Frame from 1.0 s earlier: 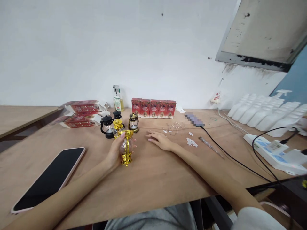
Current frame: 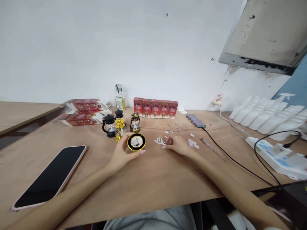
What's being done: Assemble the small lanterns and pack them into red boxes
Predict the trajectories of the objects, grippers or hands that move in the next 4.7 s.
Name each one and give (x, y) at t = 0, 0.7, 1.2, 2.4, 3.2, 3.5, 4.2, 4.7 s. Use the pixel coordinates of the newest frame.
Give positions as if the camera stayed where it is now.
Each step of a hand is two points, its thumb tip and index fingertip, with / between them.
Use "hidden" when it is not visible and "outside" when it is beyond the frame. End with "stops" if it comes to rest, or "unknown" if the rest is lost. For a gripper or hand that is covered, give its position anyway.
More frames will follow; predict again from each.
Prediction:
gold mini lantern: (136, 143) (144, 155) stops
silver button battery: (163, 146) (150, 147) (143, 158) (144, 156) hidden hidden hidden hidden
left hand: (146, 150)/(138, 139) (148, 162)/(147, 147) (148, 162)/(147, 144) (146, 158)/(146, 147) stops
right hand: (162, 147)/(166, 145) (153, 146)/(152, 147) (145, 157)/(144, 160) (146, 157)/(145, 158) (160, 139)/(158, 141) (160, 145)/(161, 143) (161, 144)/(162, 144) (164, 138)/(163, 140)

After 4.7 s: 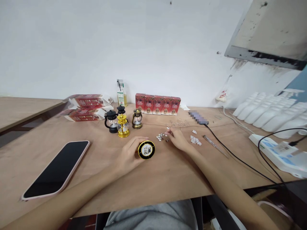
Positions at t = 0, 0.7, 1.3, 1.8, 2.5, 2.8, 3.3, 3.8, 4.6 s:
silver button battery: hidden hidden (167, 136) (152, 144) (147, 151) hidden hidden hidden hidden
silver button battery: hidden hidden hidden hidden hidden hidden hidden (165, 142) (156, 141)
right hand: (166, 134)/(165, 136) (165, 137)/(166, 138) (166, 136)/(168, 136) (155, 142)/(155, 144) (151, 152)/(150, 154) (164, 135)/(163, 137) (166, 141)/(168, 141) (165, 141)/(166, 141) (158, 140)/(158, 142)

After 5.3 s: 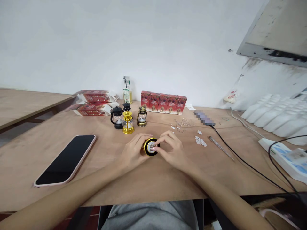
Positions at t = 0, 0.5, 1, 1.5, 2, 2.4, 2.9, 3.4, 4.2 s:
small white battery cover: hidden hidden hidden hidden (199, 138) (193, 135) (155, 146) (152, 148) (153, 149)
right hand: (154, 147)/(155, 145) (152, 148)/(155, 141) (151, 146)/(153, 140) (160, 143)/(156, 134) (197, 137)/(202, 140) (191, 134)/(195, 135) (154, 146)/(149, 147) (151, 145)/(151, 146) (151, 150)/(156, 138)

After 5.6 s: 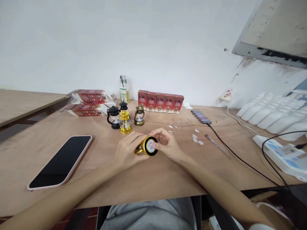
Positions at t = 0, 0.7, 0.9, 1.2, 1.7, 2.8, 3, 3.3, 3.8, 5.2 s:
gold mini lantern: (147, 146) (143, 144) (143, 145) (145, 147) (145, 147) (145, 147) (145, 147) (146, 148) (146, 148) (142, 143)
small plastic insulating tab: hidden hidden hidden hidden hidden hidden hidden hidden (170, 126) (149, 146)
left hand: (150, 150)/(149, 141) (144, 146)/(147, 144) (145, 147)/(148, 143) (143, 146)/(150, 144) (143, 146)/(150, 143) (145, 147)/(150, 143) (144, 147)/(150, 143) (145, 147)/(151, 144) (144, 147)/(151, 143) (145, 144)/(144, 136)
right hand: (151, 149)/(152, 138) (151, 154)/(147, 151) (151, 155)/(148, 149) (166, 127)/(169, 125) (168, 131)/(171, 133) (168, 132)/(173, 134) (168, 132)/(172, 135) (174, 127)/(172, 126) (172, 128)/(169, 124) (154, 149)/(150, 154)

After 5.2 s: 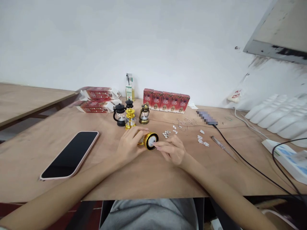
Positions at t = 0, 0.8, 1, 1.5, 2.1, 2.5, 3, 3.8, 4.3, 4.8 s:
gold mini lantern: (147, 141) (147, 141) (147, 140) (147, 141) (147, 142) (148, 142) (146, 138) (144, 136) (142, 132) (143, 133)
thin wire lantern handle: hidden hidden hidden hidden hidden hidden hidden (193, 124) (161, 138) (159, 143)
left hand: (149, 142)/(149, 134) (149, 142)/(151, 136) (149, 141)/(150, 136) (148, 141)/(149, 136) (148, 141)/(150, 138) (149, 142)/(150, 132) (147, 142)/(154, 130) (149, 140)/(149, 123) (142, 125)/(137, 122) (143, 125)/(140, 125)
right hand: (160, 147)/(156, 152) (159, 144)/(157, 147) (159, 146)/(154, 149) (157, 146)/(155, 149) (157, 146)/(156, 150) (163, 139)/(165, 140) (195, 125)/(196, 125) (194, 120)/(193, 120) (166, 138)/(167, 142) (154, 153)/(161, 140)

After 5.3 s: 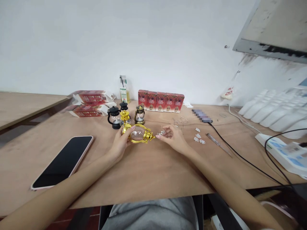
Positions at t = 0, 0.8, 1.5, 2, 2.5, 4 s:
gold mini lantern: (138, 134) (141, 135) (141, 135) (140, 134) (147, 134) (157, 131)
thin wire lantern handle: (158, 135) (155, 137) (155, 137) (156, 137) (163, 132) (154, 129)
left hand: (136, 127)/(134, 126) (139, 128)/(136, 128) (139, 128)/(137, 128) (138, 128)/(136, 127) (146, 134)/(140, 131) unknown
right hand: (157, 138)/(161, 130) (151, 147)/(154, 130) (152, 148)/(154, 129) (152, 147)/(154, 135) (161, 136)/(164, 125) (153, 138)/(156, 128)

